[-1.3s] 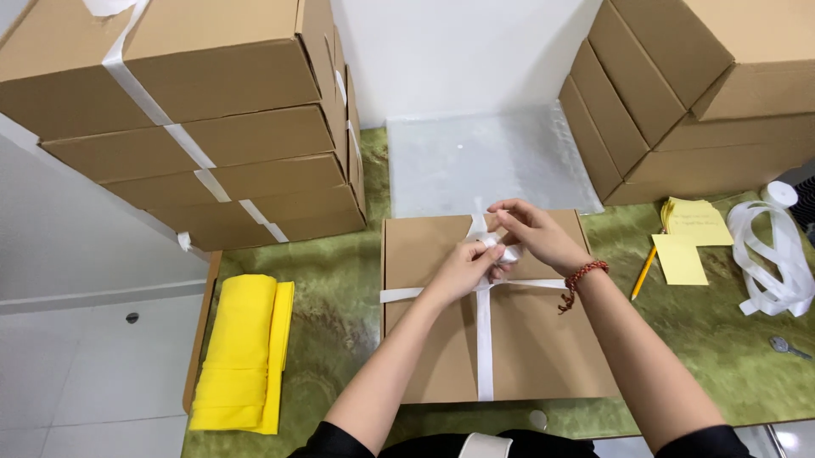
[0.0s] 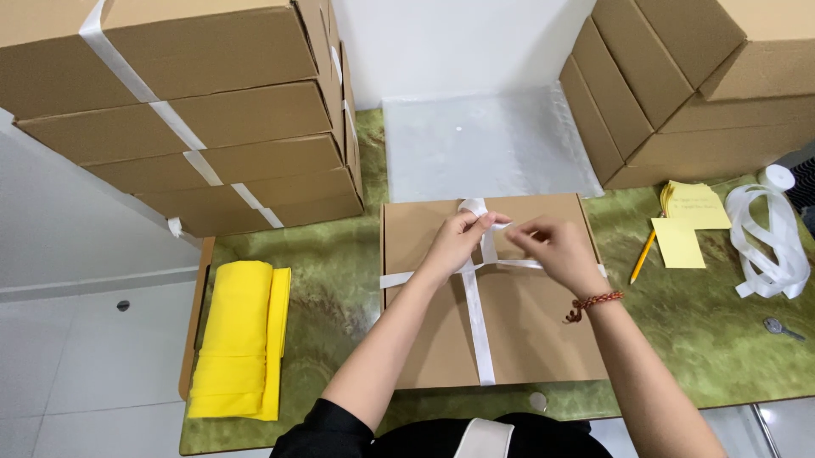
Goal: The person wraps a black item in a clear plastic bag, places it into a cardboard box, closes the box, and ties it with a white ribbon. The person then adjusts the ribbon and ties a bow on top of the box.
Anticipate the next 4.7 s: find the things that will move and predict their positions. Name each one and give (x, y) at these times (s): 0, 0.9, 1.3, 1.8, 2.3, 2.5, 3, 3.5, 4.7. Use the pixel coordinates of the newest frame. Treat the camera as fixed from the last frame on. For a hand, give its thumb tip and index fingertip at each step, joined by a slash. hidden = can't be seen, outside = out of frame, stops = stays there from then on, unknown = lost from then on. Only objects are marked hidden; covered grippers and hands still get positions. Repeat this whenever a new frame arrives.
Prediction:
white ribbon: (481, 242) (475, 248) (479, 246) (480, 244) (483, 247) (485, 247) (480, 248) (477, 262) (480, 273)
left hand: (498, 210)/(508, 215) (482, 266)/(476, 261) (484, 246)/(481, 249) (483, 246)/(491, 245) (495, 244)/(498, 244) (494, 252)/(496, 249) (490, 253)/(494, 255) (413, 210)/(435, 226) (459, 277)/(474, 274)
right hand: (510, 237)/(511, 234) (474, 250)/(476, 269) (495, 249)/(502, 259) (476, 226)/(460, 235) (499, 255)/(497, 242) (500, 265)/(505, 257) (490, 260)/(483, 236) (518, 261)/(504, 250) (564, 268)/(555, 259)

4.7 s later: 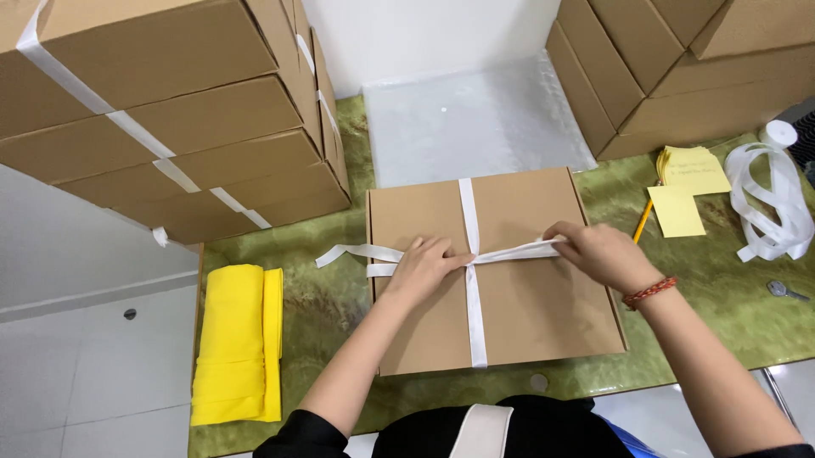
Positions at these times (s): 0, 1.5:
right hand: (557, 248)/(548, 240) (464, 233)/(463, 227)

